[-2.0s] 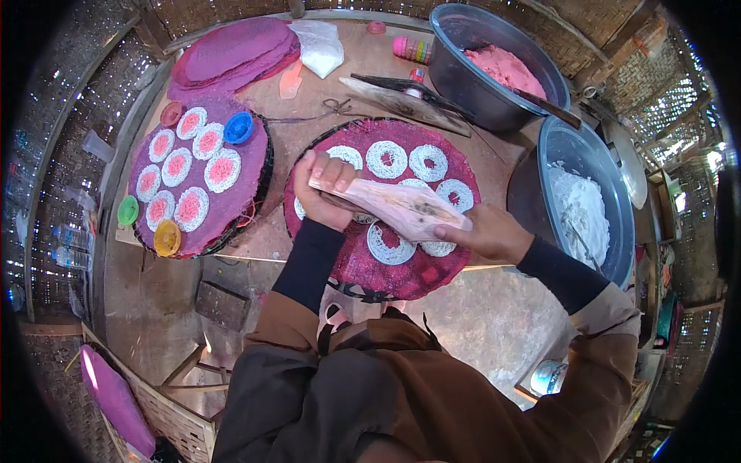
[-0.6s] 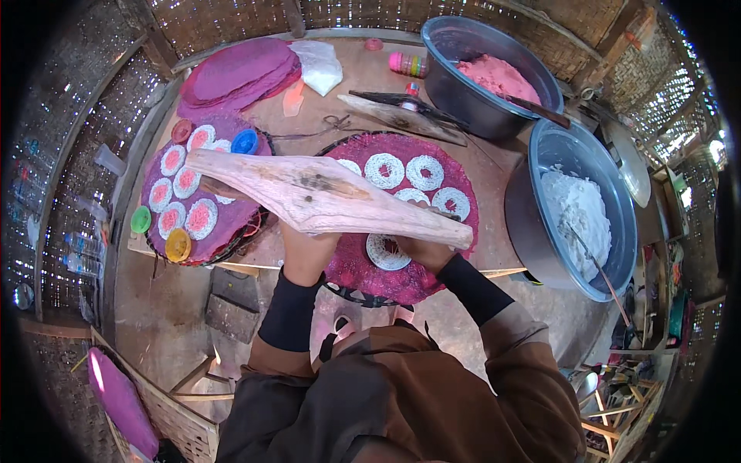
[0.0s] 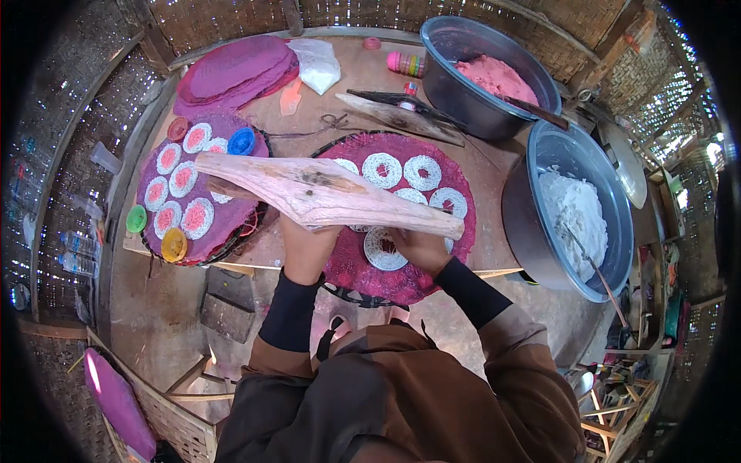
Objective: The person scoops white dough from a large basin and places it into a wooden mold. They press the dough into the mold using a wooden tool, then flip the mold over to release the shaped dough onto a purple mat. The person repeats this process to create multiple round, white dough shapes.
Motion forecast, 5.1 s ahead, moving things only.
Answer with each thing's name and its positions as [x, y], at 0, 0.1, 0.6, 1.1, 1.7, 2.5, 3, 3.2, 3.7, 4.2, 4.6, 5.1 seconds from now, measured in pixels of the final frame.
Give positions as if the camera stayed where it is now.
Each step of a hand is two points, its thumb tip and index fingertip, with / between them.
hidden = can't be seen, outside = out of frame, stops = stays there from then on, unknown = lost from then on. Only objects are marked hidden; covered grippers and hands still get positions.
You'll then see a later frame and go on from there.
pale wooden plunger with white piston: [322, 191] [323, 189] [312, 188] [307, 189] [268, 210] [461, 246] [583, 274] [583, 273] [568, 267] [421, 207] [411, 240] [399, 245]
dark wooden mold with brass cylinder: hidden hidden hidden hidden hidden [369, 271] [342, 275] [342, 277] [350, 289] [323, 268] [297, 267] [302, 264]
thin white guide ring: [387, 248] [387, 248] [387, 248] [389, 250] [344, 254] stops
left hand: [349, 212]/[331, 186] [350, 212]/[330, 184] [343, 208]/[319, 179] [337, 209]/[312, 180] [296, 214]/[268, 191] [395, 272]/[407, 247] [359, 271]/[364, 257] [363, 273]/[364, 258] [368, 283]/[372, 261] [349, 245]/[344, 199] [324, 261]/[303, 239] [335, 264]/[313, 245]
right hand: [389, 232]/[389, 215] [387, 231]/[388, 213] [391, 274]/[392, 217] [396, 276]/[387, 224] [384, 235]/[383, 193] [440, 177]/[459, 120] [638, 216]/[661, 188] [638, 223]/[660, 197] [625, 229]/[650, 211] [501, 208]/[505, 203] [485, 259]/[479, 248] [474, 272]/[476, 251]

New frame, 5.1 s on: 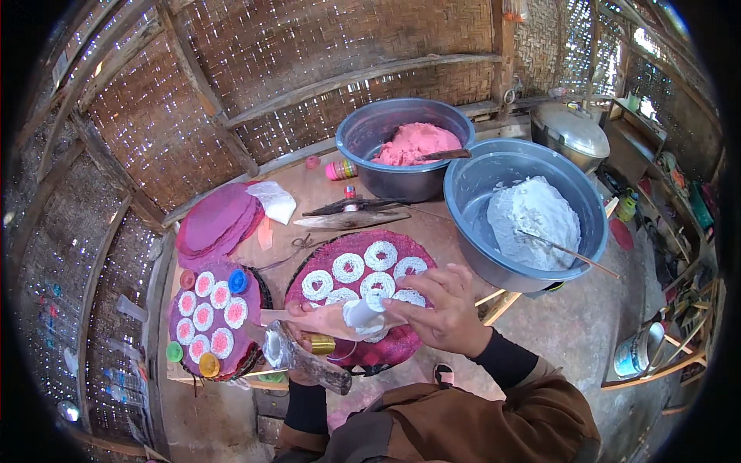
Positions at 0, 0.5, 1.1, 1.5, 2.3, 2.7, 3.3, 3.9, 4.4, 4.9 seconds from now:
pale wooden plunger with white piston: [353, 318] [354, 319] [351, 317] [353, 311] [309, 308] [291, 285] [296, 269] [282, 270] [288, 270] [290, 269]
dark wooden mold with brass cylinder: [289, 350] [288, 351] [281, 347] [281, 340] [247, 362] [261, 347] [316, 323] [305, 320] [305, 321] [312, 320]
thin bamboo stick: [430, 214] [430, 214] [430, 214] [430, 214] [426, 214] [417, 226] [504, 260] [403, 333] [370, 327] [374, 324]
left hand: [309, 344]/[294, 337] [309, 345]/[298, 339] [302, 341]/[291, 334] [306, 335]/[293, 327] [260, 354]/[240, 347] [287, 334]/[264, 328] [316, 301]/[295, 295] [311, 304]/[292, 295] [311, 302]/[292, 292] [308, 294]/[288, 288]
right hand: [410, 316]/[390, 301] [415, 312]/[387, 303] [415, 304]/[383, 294] [407, 308]/[376, 299] [427, 209]/[428, 207] [431, 241]/[433, 241] [481, 268]/[482, 256] [355, 333]/[356, 322] [330, 324]/[327, 310] [333, 318]/[332, 308]

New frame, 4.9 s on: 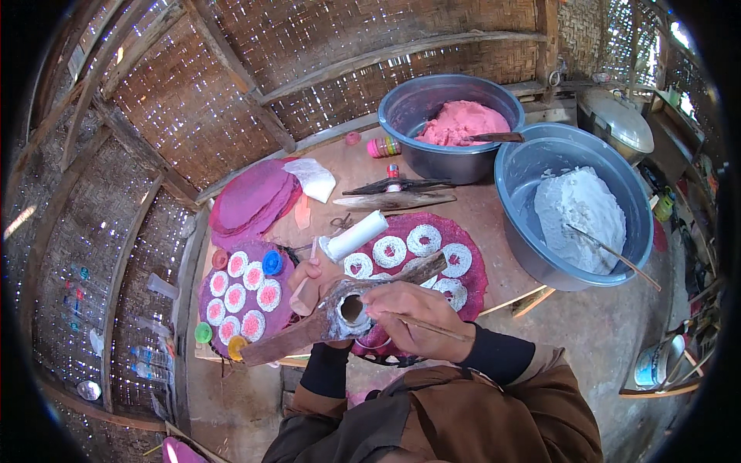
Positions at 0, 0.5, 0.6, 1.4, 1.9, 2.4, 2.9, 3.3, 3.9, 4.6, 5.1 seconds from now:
pale wooden plunger with white piston: [329, 253] [332, 254] [332, 253] [339, 252] stops
thin bamboo stick: [419, 324] [423, 324] [424, 324] [437, 329] [444, 334] [444, 337] [444, 338] [445, 332] [461, 345] [445, 354] [452, 348]
left hand: [347, 281]/[326, 274] [357, 291]/[343, 279] [356, 290]/[341, 278] [357, 281]/[324, 272] [355, 281]/[324, 269] [351, 284]/[326, 268] [346, 284]/[328, 267] [342, 279]/[329, 263] [332, 273]/[339, 260] [339, 274]/[321, 268] [347, 275]/[328, 268]
right hand: [375, 314]/[376, 306] [379, 320]/[374, 305] [379, 319]/[375, 306] [385, 317]/[386, 310] [384, 325]/[388, 312] [385, 325]/[387, 314] [386, 327]/[388, 316] [385, 325]/[386, 312] [389, 330]/[398, 319] [388, 341]/[384, 328] [393, 338]/[392, 324]

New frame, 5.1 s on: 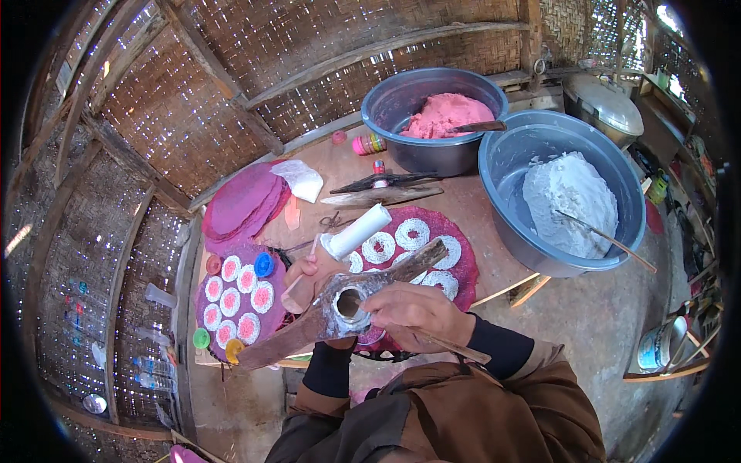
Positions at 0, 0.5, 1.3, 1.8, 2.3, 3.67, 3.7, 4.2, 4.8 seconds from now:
pale wooden plunger with white piston: [330, 250] [329, 250] [330, 249] [335, 247] [310, 244] [315, 242] [316, 242] [317, 239] [329, 231]
dark wooden mold with brass cylinder: [346, 304] [345, 304] [346, 302] [351, 309] [328, 309] [334, 310] [333, 310] [331, 308] [340, 303]
thin bamboo stick: [431, 339] [430, 342] [436, 330] [428, 332] [554, 303] [485, 234] [484, 235] [481, 241] [483, 244]
left hand: [337, 273]/[318, 267] [332, 272]/[313, 267] [344, 276]/[329, 265] [320, 272]/[322, 260] [305, 272]/[317, 259] [318, 274]/[338, 263] [318, 273]/[338, 263] [325, 270]/[347, 262] [321, 269]/[350, 267]
right hand: [379, 333]/[376, 318] [382, 337]/[376, 323] [387, 327]/[383, 314] [376, 316]/[373, 310] [537, 313]/[552, 300] [478, 240]/[477, 230] [478, 239]/[477, 229] [479, 274]/[480, 272] [478, 290]/[478, 287]

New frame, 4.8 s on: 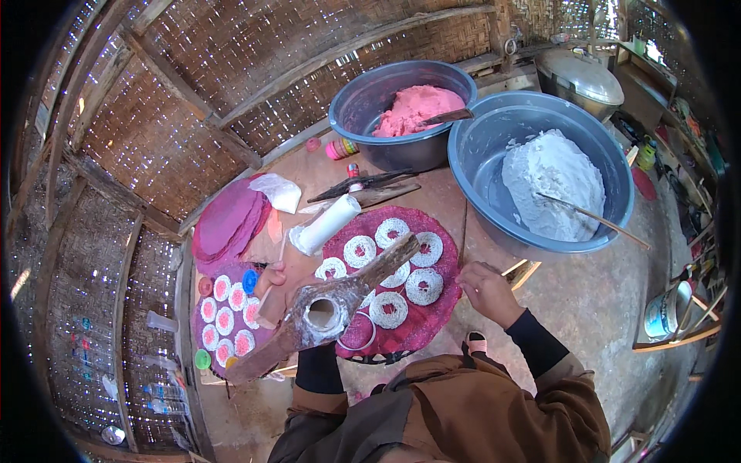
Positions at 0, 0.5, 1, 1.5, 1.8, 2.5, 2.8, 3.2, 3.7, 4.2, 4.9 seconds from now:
pale wooden plunger with white piston: [301, 244] [303, 250] [303, 251] [309, 247] [305, 250] [312, 254] stops
thin bamboo stick: [463, 237] [462, 234] [470, 233] [478, 288] [484, 282] [407, 346] [396, 343] [385, 343] [382, 342] [383, 337] [375, 336]
left hand: [298, 282]/[326, 277] [305, 283]/[330, 274] [302, 281]/[323, 268] [303, 282]/[323, 268] [295, 281]/[315, 265] [296, 285]/[316, 268] [296, 284]/[318, 268] [297, 282]/[319, 266] [296, 284]/[323, 270] [295, 275]/[314, 269] [297, 281]/[314, 264]
right hand: [463, 284]/[463, 281] [469, 261]/[462, 248] [471, 262]/[464, 250] [470, 294]/[469, 288] [471, 294]/[469, 287] [355, 334]/[349, 324] [353, 331]/[344, 321] [349, 331]/[340, 319] [345, 331]/[336, 319] [345, 327]/[336, 315] [344, 323]/[336, 311]

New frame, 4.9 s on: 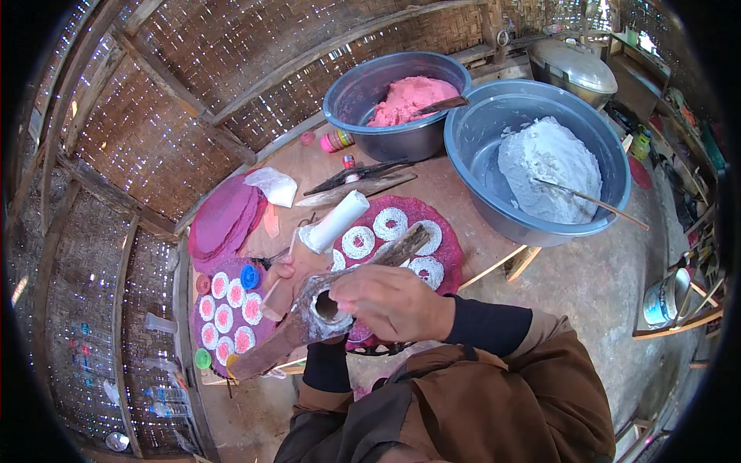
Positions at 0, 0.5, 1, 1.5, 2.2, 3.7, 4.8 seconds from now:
dark wooden mold with brass cylinder: [325, 307] [327, 303] [327, 304] [327, 305] [325, 303] [323, 303] [278, 309]
thin bamboo stick: [380, 324] [389, 325] [389, 326] [386, 323] [383, 321] [382, 312] [475, 241]
left hand: [296, 273]/[313, 256] [303, 274]/[321, 259] [299, 275]/[316, 259] [301, 276]/[319, 262] [310, 280]/[328, 269] [300, 274]/[313, 263] [264, 278]/[255, 255]
right hand: [347, 312]/[338, 299] [350, 314]/[343, 304] [351, 315]/[344, 305] [351, 314]/[343, 303] [351, 313]/[343, 301] [352, 306]/[334, 298] [464, 236]/[457, 226]

